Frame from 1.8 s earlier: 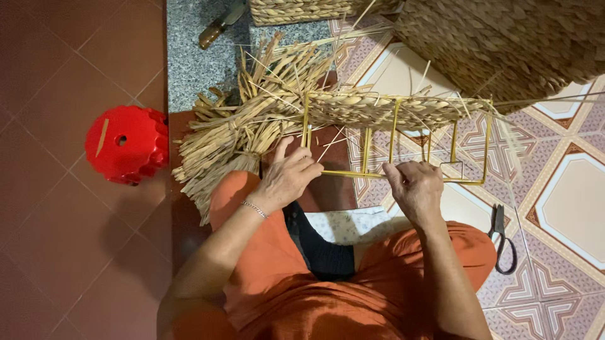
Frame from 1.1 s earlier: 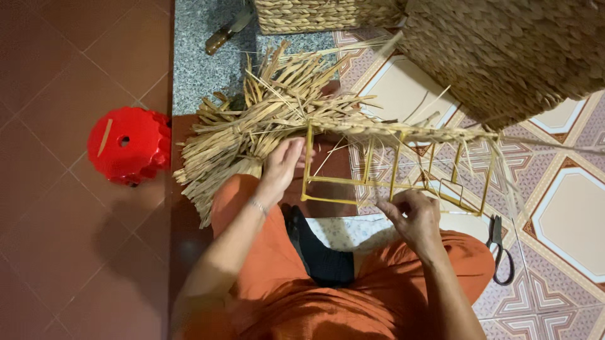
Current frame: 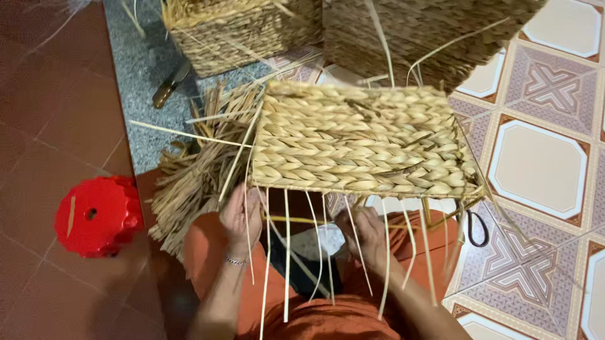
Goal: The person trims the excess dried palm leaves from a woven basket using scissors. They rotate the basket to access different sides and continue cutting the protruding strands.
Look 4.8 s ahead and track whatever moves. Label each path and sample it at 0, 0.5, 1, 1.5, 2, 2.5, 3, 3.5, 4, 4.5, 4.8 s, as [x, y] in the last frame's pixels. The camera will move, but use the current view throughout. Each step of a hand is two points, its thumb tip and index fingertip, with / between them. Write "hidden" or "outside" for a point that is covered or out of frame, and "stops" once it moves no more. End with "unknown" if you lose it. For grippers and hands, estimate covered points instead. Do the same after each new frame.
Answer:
partly woven basket with yellow wire frame: [359, 146] [337, 136] [344, 147] [326, 146] [342, 134] stops
black scissors: [473, 219] [473, 219] [473, 219] [473, 219] [454, 214] [458, 228] [451, 200] [437, 190] [435, 187] [433, 196] [484, 187]
left hand: [258, 193]/[259, 187] [264, 183]/[260, 179] [277, 192]/[272, 186] [260, 198]/[258, 190] [364, 187]/[370, 184] [403, 171]/[414, 162] [404, 170]/[404, 169] [408, 172]/[408, 168] [408, 172]/[406, 170] [405, 159]/[403, 161] [377, 133]/[384, 127]
right hand: [342, 224]/[346, 218] [335, 193]/[336, 184] [351, 210]/[346, 190] [483, 225]/[478, 225] [442, 220]/[458, 223] [471, 234]/[476, 232] [435, 216]/[448, 194] [428, 210]/[435, 185] [427, 206]/[433, 180] [423, 213]/[431, 190] [462, 203]/[472, 181]

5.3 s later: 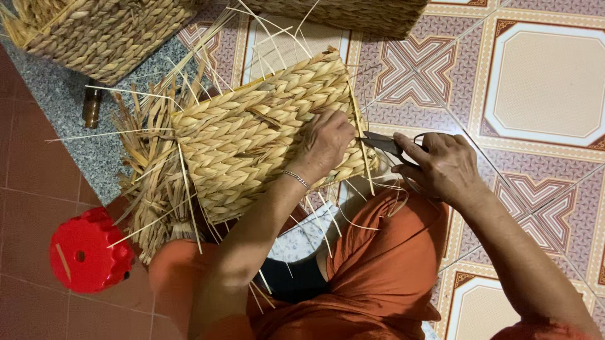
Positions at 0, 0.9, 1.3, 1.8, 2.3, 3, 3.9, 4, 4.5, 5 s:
black scissors: [397, 148] [365, 151] [360, 154] [404, 137] [348, 149] [337, 156] [376, 160] [375, 163] [327, 179] [329, 180]
left hand: [348, 133]/[348, 137] [324, 137]/[327, 138] [323, 139]/[322, 141] [311, 146]/[311, 139] [308, 132]/[309, 131] [307, 136]/[309, 136] [313, 178]/[312, 169] [313, 173]/[310, 172] [297, 170]/[290, 169] [299, 161]/[296, 164]
right hand: [398, 173]/[396, 139] [370, 172]/[361, 139] [369, 171]/[354, 138] [399, 165]/[405, 123] [350, 172]/[343, 137] [339, 177]/[331, 140] [375, 195]/[374, 149] [371, 202]/[372, 152] [338, 196]/[319, 163] [339, 196]/[322, 165]

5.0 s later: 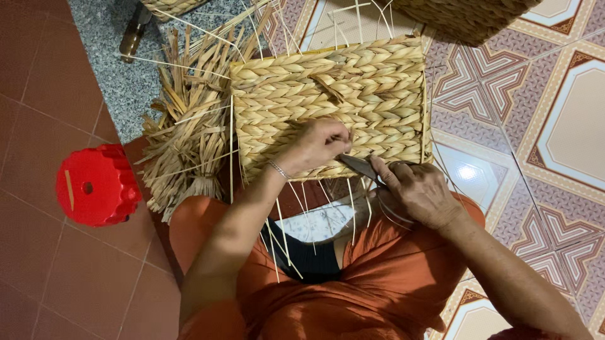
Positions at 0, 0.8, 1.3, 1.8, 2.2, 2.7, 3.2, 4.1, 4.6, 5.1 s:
black scissors: [373, 172] [397, 147] [376, 137] [364, 138] [366, 137] [394, 134] [380, 140] [343, 145] [348, 146] [349, 140]
left hand: [350, 146]/[346, 148] [317, 124]/[321, 113] [326, 128]/[322, 125] [327, 118]/[325, 120] [311, 110]/[309, 112] [320, 117]/[324, 120] [304, 109]/[307, 109] [244, 122]/[249, 121] [242, 123]/[246, 120] [246, 120]/[250, 120]
right hand: [380, 190]/[373, 155] [394, 175]/[398, 134] [381, 162]/[373, 124] [366, 157]/[361, 119] [369, 152]/[364, 119] [386, 161]/[394, 118] [381, 166]/[380, 124] [354, 160]/[342, 131] [358, 165]/[348, 134] [361, 163]/[355, 134]

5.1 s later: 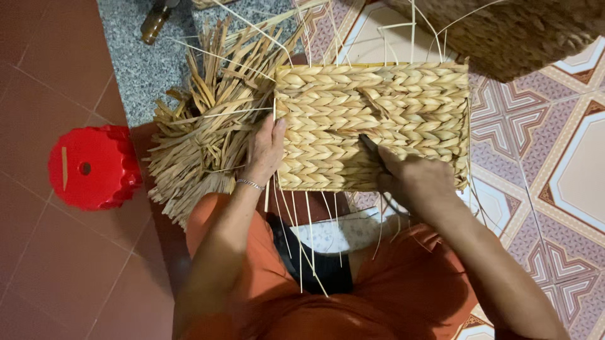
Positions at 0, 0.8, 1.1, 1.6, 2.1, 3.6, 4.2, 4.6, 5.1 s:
black scissors: [380, 158] [429, 133] [400, 117] [382, 113] [382, 112] [403, 110] [488, 111] [471, 105] [463, 106]
left hand: [282, 120]/[283, 121] [371, 98]/[377, 100] [373, 77]/[370, 78] [375, 82]/[372, 81] [378, 82]/[373, 83] [382, 84]/[383, 86] [426, 75]/[424, 72] [433, 70]/[439, 74] [453, 62]/[448, 65]
right hand: [389, 181]/[387, 152] [426, 157]/[439, 121] [396, 142]/[405, 103] [380, 135]/[388, 98] [375, 136]/[390, 96] [401, 132]/[410, 96] [469, 132]/[497, 101] [455, 129]/[480, 99] [449, 125]/[471, 99]

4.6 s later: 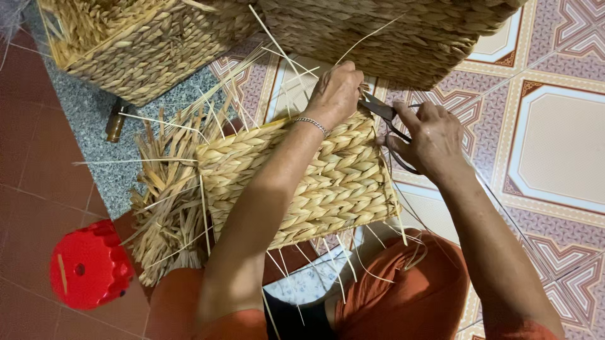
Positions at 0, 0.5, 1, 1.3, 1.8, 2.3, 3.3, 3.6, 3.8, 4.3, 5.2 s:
black scissors: [389, 116] [383, 119] [434, 124] [356, 140] [286, 154] [281, 154] [273, 155] [305, 141] [314, 142] [349, 140] [380, 141]
left hand: [346, 91]/[353, 92] [360, 79]/[358, 83] [195, 102]/[190, 97] [216, 155]/[218, 150] [230, 148]/[232, 143] [226, 150]/[233, 148] [224, 142]/[233, 133] [183, 139]/[191, 132] [209, 154]/[206, 156] [205, 156]/[208, 158] [278, 134]/[281, 135]
right hand: [382, 144]/[397, 107] [376, 141]/[390, 108] [420, 148]/[440, 113] [362, 162]/[358, 125] [297, 178]/[283, 142] [293, 177]/[276, 141] [276, 174]/[267, 137] [300, 170]/[304, 123] [310, 171]/[315, 129] [343, 168]/[352, 125] [373, 166]/[386, 130]

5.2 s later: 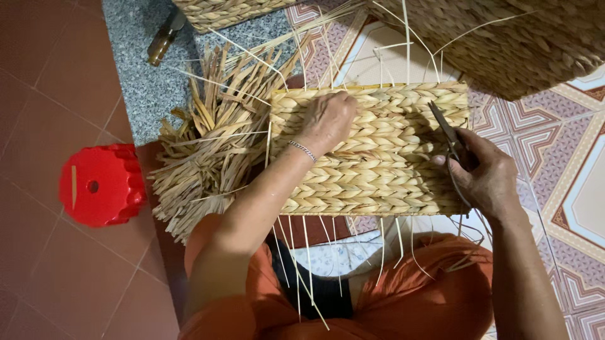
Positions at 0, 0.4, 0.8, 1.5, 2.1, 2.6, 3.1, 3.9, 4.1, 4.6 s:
partly woven basket with yellow wire frame: [369, 151] [369, 151] [369, 151] [369, 151] [362, 153] [378, 137] [427, 117] [392, 203] [407, 215] [400, 221]
black scissors: [453, 142] [417, 142] [501, 139] [519, 142] [473, 153] [531, 142] [598, 170] [588, 243] [595, 273] outside
left hand: [346, 109]/[347, 110] [331, 97]/[329, 105] [243, 134]/[244, 140] [216, 170]/[205, 143] [267, 141]/[269, 143] [248, 129]/[252, 129] [203, 141]/[229, 120] [272, 198]/[275, 176] [294, 208]/[300, 187] [318, 221]/[318, 198]
right hand: [438, 163]/[461, 133] [415, 164]/[428, 125] [485, 144]/[502, 129] [506, 150]/[510, 140] [466, 159]/[471, 143] [509, 150]/[526, 130] [598, 174]/[578, 162] [525, 242]/[543, 213] [528, 265]/[545, 238] outside

